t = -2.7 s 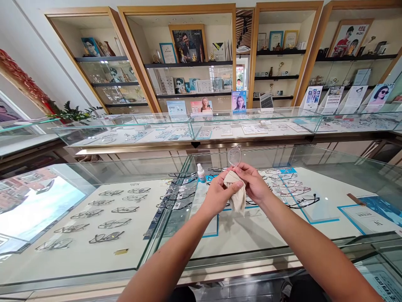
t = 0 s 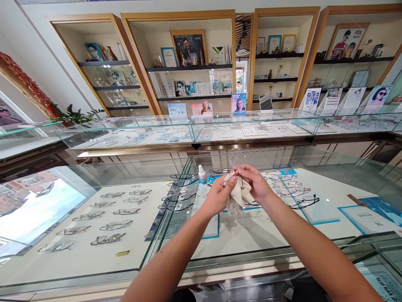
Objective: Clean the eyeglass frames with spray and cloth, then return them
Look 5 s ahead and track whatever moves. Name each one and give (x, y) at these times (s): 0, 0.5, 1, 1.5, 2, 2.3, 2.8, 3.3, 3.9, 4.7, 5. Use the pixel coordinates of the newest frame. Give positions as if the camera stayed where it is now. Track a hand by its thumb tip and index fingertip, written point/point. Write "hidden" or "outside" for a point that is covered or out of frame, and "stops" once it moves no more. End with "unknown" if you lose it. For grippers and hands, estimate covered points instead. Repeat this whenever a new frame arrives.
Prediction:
thin round metal eyeglasses: (236, 168) (238, 166) (236, 167) (234, 167) (233, 176) (231, 176) (231, 176) (229, 178) (240, 163) (246, 160) (233, 169)
beige cleaning cloth: (239, 190) (238, 191) (235, 191) (226, 179) (225, 181) (225, 183) (225, 182) (222, 184) (224, 181) (242, 238) (242, 238)
left hand: (239, 177)/(235, 188) (246, 187)/(241, 185) (236, 174)/(236, 183) (215, 162)/(224, 172) (227, 169)/(229, 175) (235, 178)/(227, 175) (226, 169)/(228, 171) (230, 171)/(224, 177) (210, 159)/(220, 165) (246, 191)/(246, 190) (233, 178)/(223, 158)
right hand: (237, 170)/(239, 174) (240, 167)/(240, 172) (236, 171)/(235, 173) (240, 168)/(241, 174) (233, 177)/(236, 182) (231, 180)/(234, 186) (233, 176)/(235, 182) (228, 183)/(229, 189) (245, 165)/(244, 171) (249, 161)/(248, 167) (242, 173)/(244, 180)

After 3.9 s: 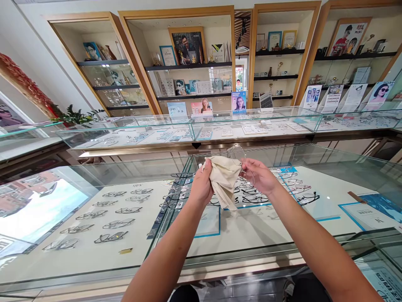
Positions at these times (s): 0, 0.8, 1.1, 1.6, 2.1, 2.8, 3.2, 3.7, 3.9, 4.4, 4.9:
thin round metal eyeglasses: (241, 161) (246, 158) (234, 167) (233, 172) (234, 162) (212, 112) (214, 112) (219, 110) (220, 110) (212, 110) (209, 113)
beige cleaning cloth: (224, 179) (243, 235) stops
left hand: (211, 158)/(220, 163) (246, 189)/(246, 188) (234, 176)/(224, 157) (238, 179)/(229, 162) (228, 168)/(214, 156) (202, 120)/(174, 102) (202, 123)/(181, 104) (204, 123)/(186, 106) (206, 121)/(188, 105) (202, 118)/(176, 106) (203, 119)/(173, 105)
right hand: (245, 163)/(244, 169) (249, 159)/(249, 165) (242, 171)/(244, 178) (242, 176)/(246, 181) (253, 162)/(249, 158) (233, 125)/(245, 108) (237, 124)/(248, 108) (240, 123)/(251, 101) (240, 122)/(252, 100) (238, 122)/(246, 104) (232, 123)/(242, 110)

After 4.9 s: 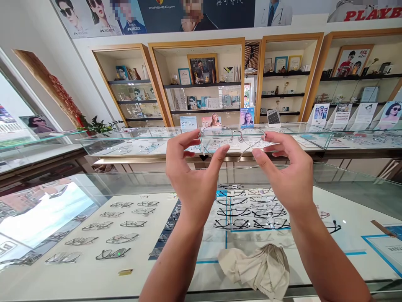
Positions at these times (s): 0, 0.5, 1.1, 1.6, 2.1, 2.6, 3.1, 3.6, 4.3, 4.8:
thin round metal eyeglasses: (232, 139) (239, 136) (243, 132) (237, 135) (243, 137) (244, 137) (243, 138) (244, 138) (249, 147) (227, 161)
left hand: (226, 145)/(201, 132) (227, 145)/(206, 134) (228, 142)/(207, 128) (227, 144)/(202, 126) (232, 146)/(208, 127) (234, 147)/(208, 132) (238, 150)/(206, 134) (233, 147)/(209, 133) (238, 148)/(244, 155) (187, 186)/(186, 187)
right hand: (254, 150)/(263, 136) (262, 150)/(270, 129) (268, 151)/(274, 125) (274, 140)/(270, 128) (281, 137)/(275, 133) (281, 135)/(274, 134) (279, 135)/(272, 135) (280, 135)/(273, 137) (249, 157)/(246, 153) (232, 171)/(233, 173)

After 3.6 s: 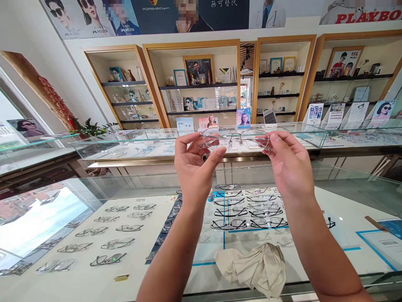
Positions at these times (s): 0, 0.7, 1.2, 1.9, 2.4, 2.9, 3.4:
thin round metal eyeglasses: (236, 139) (240, 148) (220, 162) (183, 185) (188, 189) (188, 197) hidden
left hand: (226, 148)/(202, 135) (232, 149)/(239, 156) (183, 188)/(182, 189) (146, 226)/(150, 225) (149, 225)/(153, 224) (148, 224)/(153, 222) (138, 231)/(151, 236)
right hand: (272, 135)/(265, 137) (242, 158)/(239, 154) (226, 172)/(227, 174) (187, 181)/(189, 184) (189, 188)/(191, 183) (199, 193)/(204, 195) (334, 243)/(331, 236)

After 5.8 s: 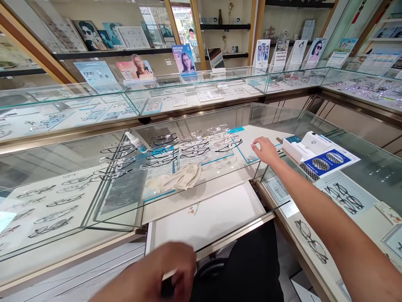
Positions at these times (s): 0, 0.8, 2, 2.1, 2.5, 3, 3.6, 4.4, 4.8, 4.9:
dark thin-rimmed eyeglasses: (229, 146) (231, 144) (254, 152) stops
pinkish thin-rimmed eyeglasses: hidden hidden hidden hidden hidden (223, 140) (223, 143) (243, 180) (243, 148) (247, 146)
left hand: (189, 293)/(179, 296) (227, 144)/(227, 146) (249, 151)/(250, 152) (251, 151)/(252, 152) (253, 150)/(254, 150) (244, 201)/(246, 201) (227, 147)/(226, 144) (246, 192)/(244, 185) (248, 155)/(244, 148) (253, 152)/(248, 146)
right hand: (253, 145)/(252, 145) (258, 141)/(257, 144) (261, 138)/(259, 141) stops

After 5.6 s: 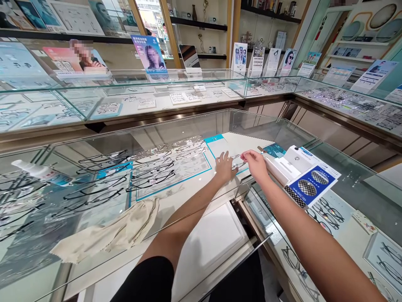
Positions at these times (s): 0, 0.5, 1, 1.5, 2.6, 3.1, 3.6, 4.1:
light thin metal eyeglasses: hidden (193, 152) (188, 157) (214, 191) (225, 150) (225, 150) (223, 152) (223, 152)
left hand: (237, 168)/(233, 161) (240, 259)/(211, 261) (201, 165)/(194, 161) (231, 216)/(227, 189) (237, 155)/(228, 151) (238, 154)/(228, 153) (230, 192)/(230, 194) (203, 170)/(202, 171)

